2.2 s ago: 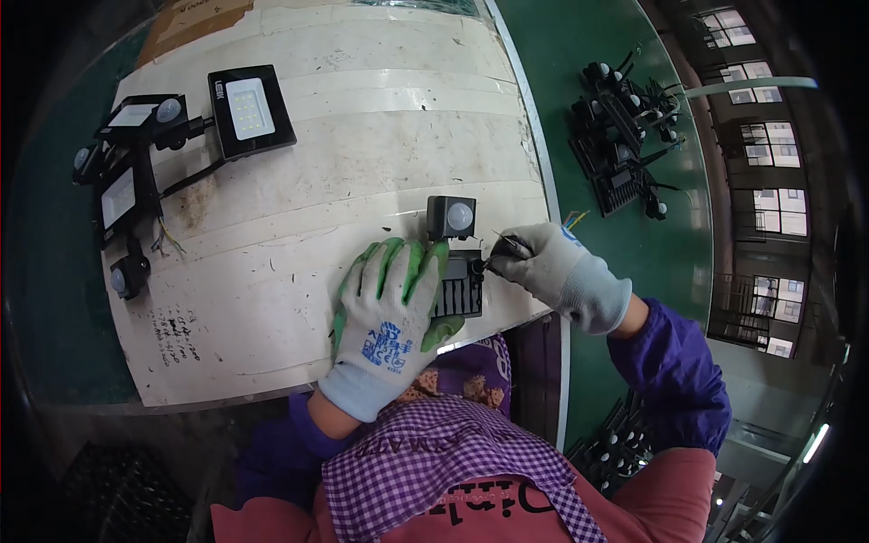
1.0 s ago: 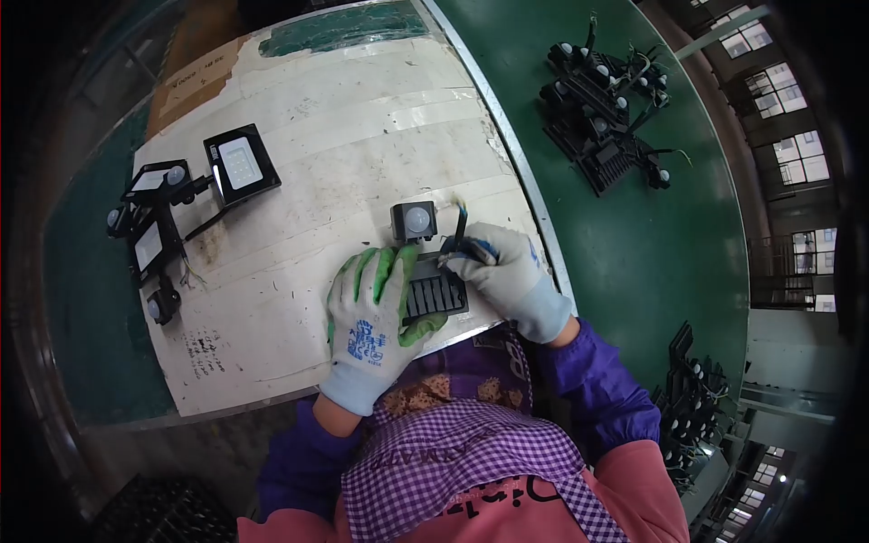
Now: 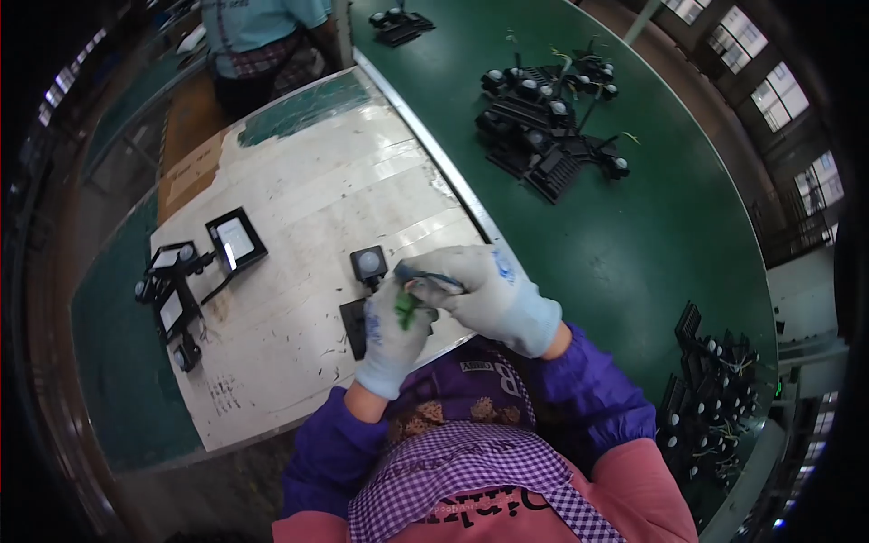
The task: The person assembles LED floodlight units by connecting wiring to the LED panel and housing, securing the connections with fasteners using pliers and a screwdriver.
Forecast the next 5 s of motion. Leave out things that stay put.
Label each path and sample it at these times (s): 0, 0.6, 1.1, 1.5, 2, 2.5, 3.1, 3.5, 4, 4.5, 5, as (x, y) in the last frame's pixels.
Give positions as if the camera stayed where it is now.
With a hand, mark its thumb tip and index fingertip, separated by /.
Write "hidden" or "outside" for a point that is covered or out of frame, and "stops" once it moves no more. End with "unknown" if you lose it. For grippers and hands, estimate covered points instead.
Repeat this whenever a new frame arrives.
black sensor floodlight: (361, 315) (361, 308) (359, 302) (360, 302) (359, 298) (507, 232) (528, 186) (489, 109) (429, 63) stops
black sensor floodlight: (234, 242) (234, 242) (234, 242) (234, 242) (234, 242) (234, 242) (234, 242) (234, 242) (234, 242) (234, 242) (278, 239)
black sensor floodlight: (164, 259) (164, 259) (164, 259) (164, 259) (164, 259) (164, 259) (164, 259) (164, 259) (164, 259) (166, 260) (202, 233)
blue-handled scraper knife: (429, 278) (435, 262) (437, 261) (436, 235) (440, 238) (591, 153) (623, 160) (550, 80) (485, 80) (476, 115) (462, 166)
pile of black floodlights: (540, 125) (540, 125) (540, 125) (540, 125) (540, 125) (540, 125) (540, 125) (504, 73) (457, 40) stops
left hand: (422, 302)/(422, 272) (415, 296)/(398, 267) (413, 304)/(396, 275) (425, 299)/(411, 271) (427, 318)/(417, 278) (457, 303)/(454, 271) (558, 241)/(573, 213) (526, 146)/(529, 122) (454, 103)/(445, 80) (146, 257)/(136, 262) (190, 241)/(189, 237)
right hand: (421, 292)/(409, 258) (408, 270)/(401, 269) (407, 267)/(402, 283) (406, 243)/(407, 271) (412, 250)/(411, 273) (572, 147)/(560, 153) (621, 151)/(619, 148) (547, 76)/(542, 71) (489, 66)/(482, 68) (236, 249)/(226, 232) (266, 263)/(251, 247)

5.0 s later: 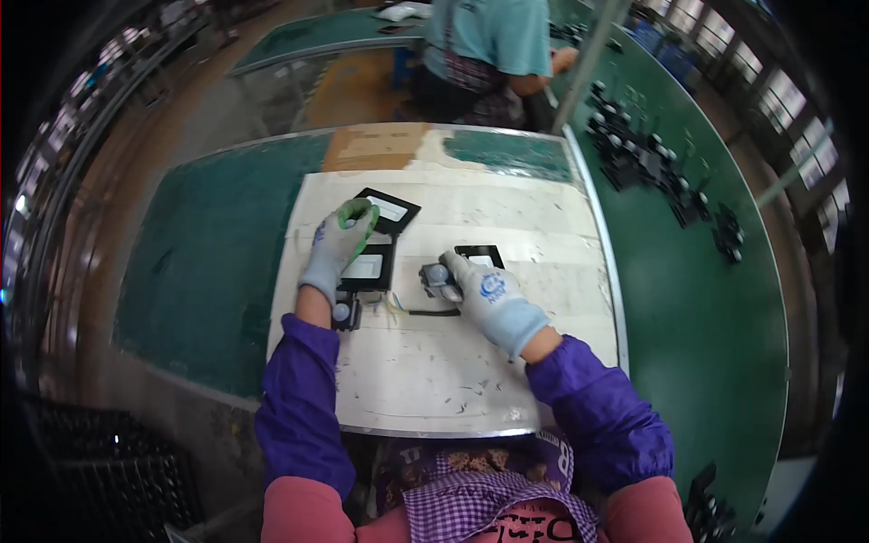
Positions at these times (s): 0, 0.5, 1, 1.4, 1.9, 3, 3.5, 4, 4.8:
black sensor floodlight: (472, 269) (553, 340) (555, 377) (539, 377) (536, 376) (535, 392) (537, 391) (551, 397) (544, 393)
black sensor floodlight: (384, 212) (405, 214) stops
blue-handled scraper knife: (632, 288) (603, 345) (607, 365) (616, 369) (596, 398) (566, 369) (568, 371) (591, 381) (570, 375)
left hand: (371, 213)/(365, 206) (515, 332)/(531, 334) (548, 385)/(555, 386) (551, 394)/(546, 382) (549, 391)/(546, 374) (550, 411)/(549, 402) (557, 410)/(555, 397) (567, 416)/(561, 394) (561, 413)/(560, 390)
right hand: (459, 287)/(448, 262) (594, 350)/(591, 337) (596, 380)/(595, 351) (607, 379)/(613, 353) (581, 406)/(594, 386) (551, 386)/(557, 375) (559, 381)/(564, 365) (580, 398)/(586, 377) (559, 392)/(564, 379)

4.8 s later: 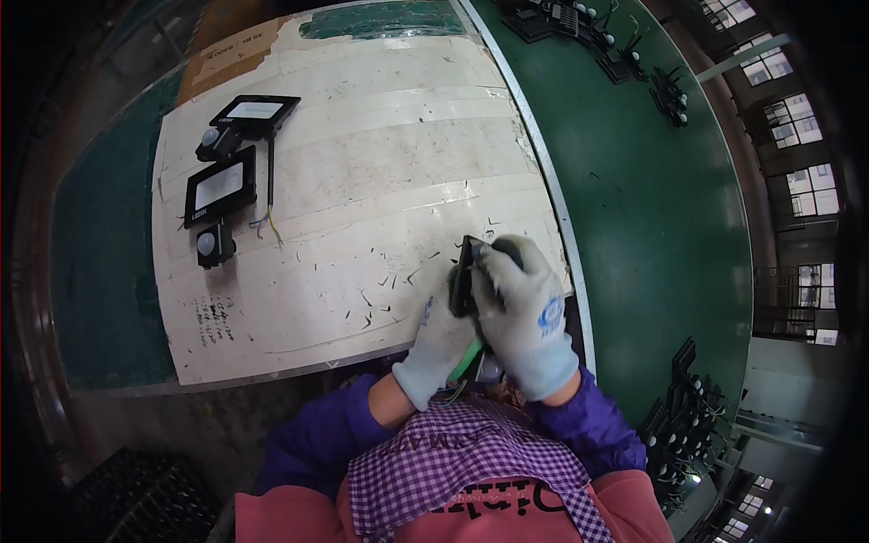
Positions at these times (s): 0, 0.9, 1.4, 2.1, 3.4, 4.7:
black sensor floodlight: (468, 281) (490, 286) (503, 316) stops
blue-handled scraper knife: (492, 252) (521, 255) (506, 257) (514, 258) (531, 241) (528, 230)
left hand: (495, 304)/(488, 274) (507, 305)/(504, 282) (509, 322)/(508, 307) (514, 318)/(508, 303) (509, 326)/(501, 306) (514, 328)/(507, 305)
right hand: (482, 279)/(483, 259) (504, 274)/(503, 264) (496, 286)/(504, 273) (511, 281)/(508, 263) (516, 261)/(502, 246) (503, 263)/(500, 255)

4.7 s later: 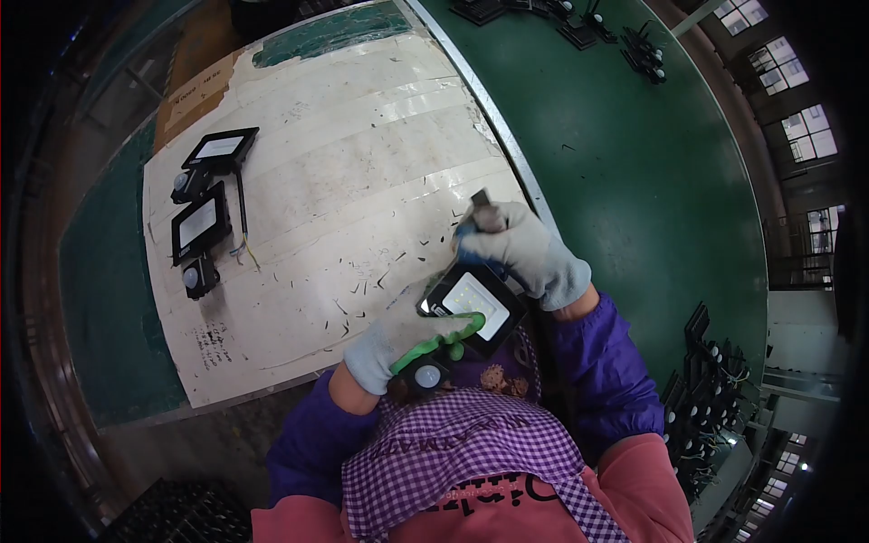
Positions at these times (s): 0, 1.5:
black sensor floodlight: (472, 308) (446, 294)
blue-handled scraper knife: (483, 217) (470, 275)
left hand: (480, 320)/(477, 296) (473, 307)/(461, 272)
right hand: (461, 254)/(460, 247) (459, 306)/(462, 274)

